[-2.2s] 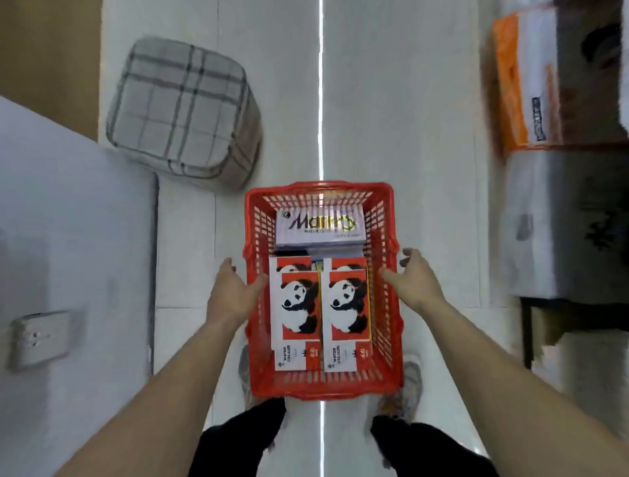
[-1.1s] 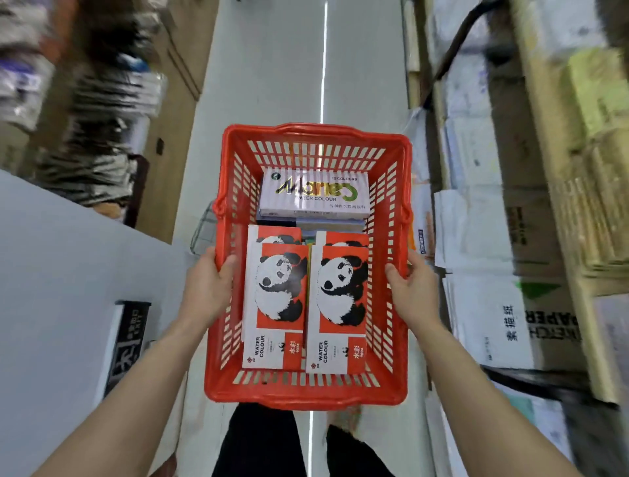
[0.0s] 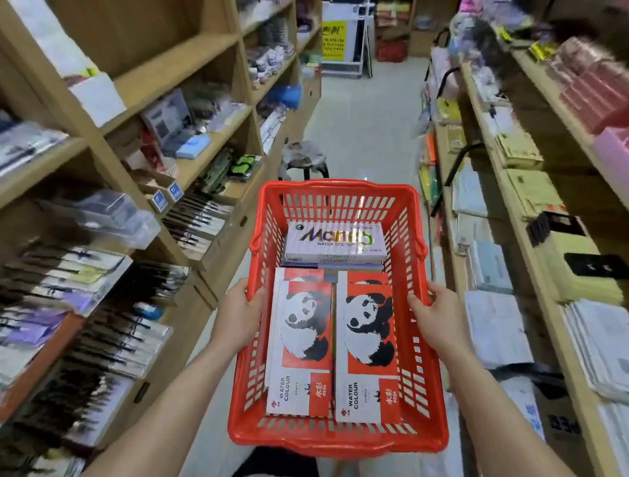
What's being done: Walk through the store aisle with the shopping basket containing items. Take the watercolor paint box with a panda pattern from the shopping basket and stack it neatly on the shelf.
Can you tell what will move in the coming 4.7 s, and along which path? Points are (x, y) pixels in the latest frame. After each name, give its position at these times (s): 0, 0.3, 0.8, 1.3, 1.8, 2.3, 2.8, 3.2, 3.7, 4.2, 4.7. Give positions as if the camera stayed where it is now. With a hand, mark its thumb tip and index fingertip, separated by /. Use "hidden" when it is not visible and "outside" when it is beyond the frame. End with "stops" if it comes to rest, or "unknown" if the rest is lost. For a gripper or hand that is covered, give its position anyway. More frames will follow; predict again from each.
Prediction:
red plastic shopping basket: (339, 310) (339, 215) (322, 132) (306, 111) (300, 119) (299, 118) (299, 129) stops
stack of panda watercolor boxes: (302, 342) (302, 342) (302, 342) (302, 342) (302, 342) (302, 342) (288, 130) (290, 134) (290, 133) (291, 124) (286, 109)
stack of panda watercolor boxes: (368, 346) (368, 346) (368, 346) (368, 346) (368, 346) (368, 346) (308, 136) (308, 136) (308, 136) (307, 128) (306, 117)
left hand: (261, 286)/(263, 287) (282, 195)/(284, 196) (283, 116)/(284, 119) (278, 101)/(279, 101) (276, 114)/(277, 115) (278, 116)/(275, 115) (290, 129)/(279, 127) (293, 133)/(281, 133) (291, 130)/(284, 133) (294, 122)/(285, 122) (287, 107)/(280, 105)
right hand: (409, 290)/(410, 285) (389, 195)/(388, 192) (357, 117)/(356, 116) (331, 100)/(330, 100) (320, 110)/(319, 111) (318, 110)/(322, 110) (304, 128)/(315, 134) (305, 129)/(313, 133) (305, 129)/(314, 131) (305, 120)/(313, 123) (304, 109)/(312, 113)

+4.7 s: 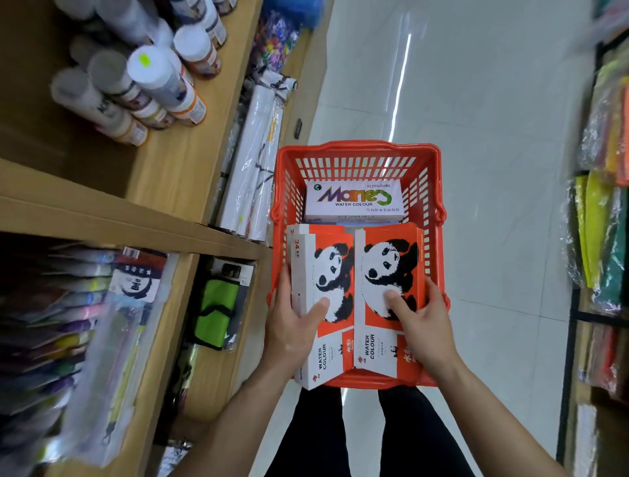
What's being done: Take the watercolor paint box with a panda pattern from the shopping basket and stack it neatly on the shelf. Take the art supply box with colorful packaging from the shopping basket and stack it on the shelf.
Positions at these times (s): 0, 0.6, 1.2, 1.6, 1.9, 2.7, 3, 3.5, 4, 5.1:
stack of panda watercolor boxes: (322, 303) outside hidden hidden hidden hidden hidden hidden hidden hidden
stack of panda watercolor boxes: (389, 300) (396, 405) hidden hidden hidden hidden hidden hidden hidden hidden
left hand: (325, 299)/(293, 258) outside unknown
right hand: (388, 291)/(409, 274) (376, 359)/(361, 286) unknown

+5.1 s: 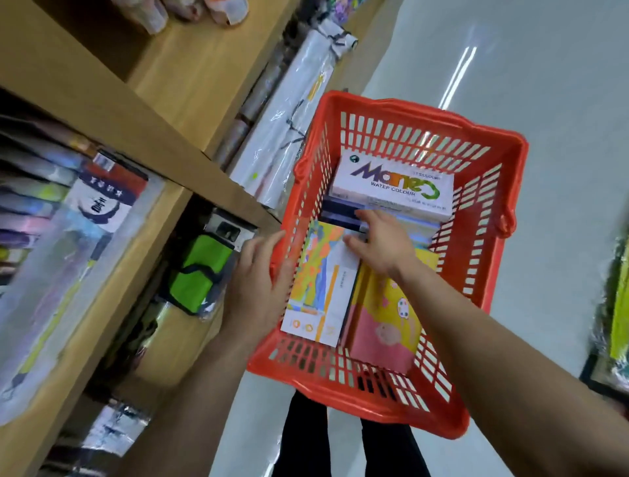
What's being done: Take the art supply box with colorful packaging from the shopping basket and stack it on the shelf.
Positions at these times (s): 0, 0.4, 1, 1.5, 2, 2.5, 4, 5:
stack of colorful landscape-print boxes: (320, 282) (316, 277) (315, 274) (316, 274) (318, 276) (319, 276) (348, 192) (367, 190)
left hand: (288, 259)/(282, 233) (284, 260)/(284, 232) (295, 268)/(284, 234) (293, 271)/(281, 235) (294, 270)/(280, 234) (295, 268)/(282, 234) (337, 227)/(309, 186) (365, 189)/(338, 174)
right hand: (344, 236)/(358, 215) (328, 244)/(348, 230) (317, 253)/(329, 227) (318, 261)/(321, 232) (319, 259)/(319, 230) (320, 258)/(322, 234) (343, 212)/(353, 153) (363, 219)/(387, 181)

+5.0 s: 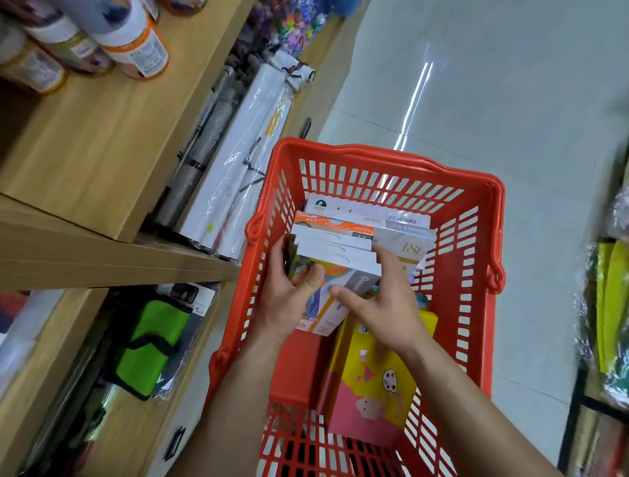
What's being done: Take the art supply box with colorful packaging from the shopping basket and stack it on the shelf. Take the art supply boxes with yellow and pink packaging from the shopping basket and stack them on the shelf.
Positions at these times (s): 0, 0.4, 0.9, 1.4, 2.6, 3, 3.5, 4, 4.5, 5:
stack of colorful landscape-print boxes: (329, 277) (336, 280) (359, 351) hidden hidden hidden hidden hidden hidden hidden
stack of yellow and pink paint boxes: (378, 374) (378, 374) (378, 374) (378, 374) (378, 374) (378, 374) (378, 374) (376, 359) (379, 368) (345, 427)
left hand: (330, 261)/(301, 232) (345, 277)/(293, 232) (351, 346)/(271, 222) unknown
right hand: (332, 290)/(356, 243) (345, 284)/(362, 232) (374, 301)/(359, 255) unknown

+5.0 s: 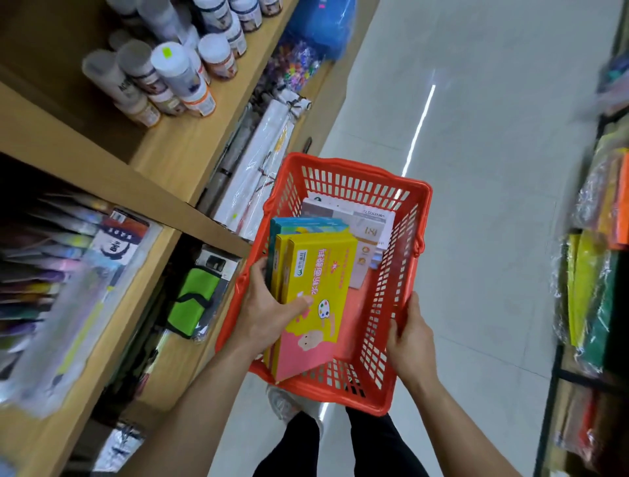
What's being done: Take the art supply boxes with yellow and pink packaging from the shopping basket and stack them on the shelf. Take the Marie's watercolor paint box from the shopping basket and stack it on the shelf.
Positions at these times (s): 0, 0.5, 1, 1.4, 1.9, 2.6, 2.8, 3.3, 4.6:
stack of yellow and pink paint boxes: (312, 300) (293, 324) outside hidden hidden hidden hidden hidden hidden
gray and orange paint box: (349, 239) (349, 239) (349, 239) hidden hidden hidden hidden hidden (333, 278)
left hand: (310, 300)/(276, 259) (289, 327)/(249, 272) unknown
right hand: (394, 320)/(403, 295) (368, 296)/(392, 271) outside unknown

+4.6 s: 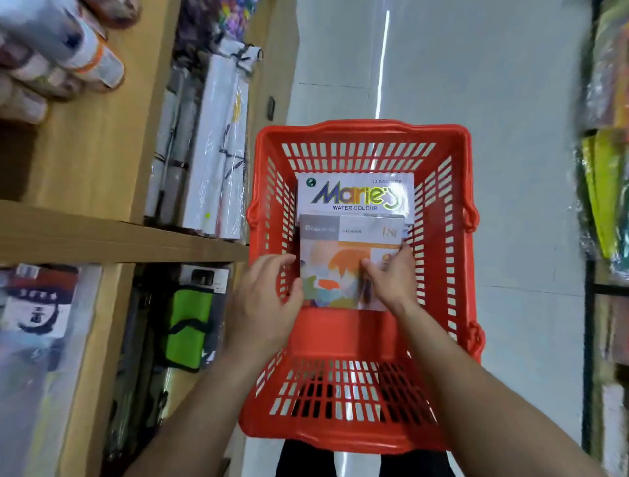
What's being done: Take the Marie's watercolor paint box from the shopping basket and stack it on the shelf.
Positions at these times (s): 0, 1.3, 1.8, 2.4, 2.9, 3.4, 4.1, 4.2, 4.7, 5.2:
gray and orange paint box: (349, 263) (354, 305) (354, 305) (354, 305) (354, 305) (354, 305) (354, 305) (354, 305) (354, 305) hidden
stack of Marie's watercolor boxes: (356, 197) (357, 200) (359, 205) (355, 203) (347, 209) (348, 223) (350, 230) (350, 229) (354, 237) (370, 258)
left hand: (296, 280)/(293, 260) (323, 208)/(294, 196) (325, 216)/(297, 199) (326, 246)/(298, 236) (340, 230)/(327, 233) (344, 240)/(321, 236) (345, 243)/(324, 238) (344, 243)/(325, 238) (340, 244)/(345, 234) (347, 265)/(344, 227)
right hand: (364, 265)/(387, 252) (374, 227)/(411, 227) (374, 231)/(400, 240) (369, 204)/(385, 192) (339, 203)/(377, 208) (336, 220)/(349, 206) (340, 228)/(351, 214) (338, 225)/(350, 214) (340, 228)/(349, 209) (370, 245)/(370, 224)

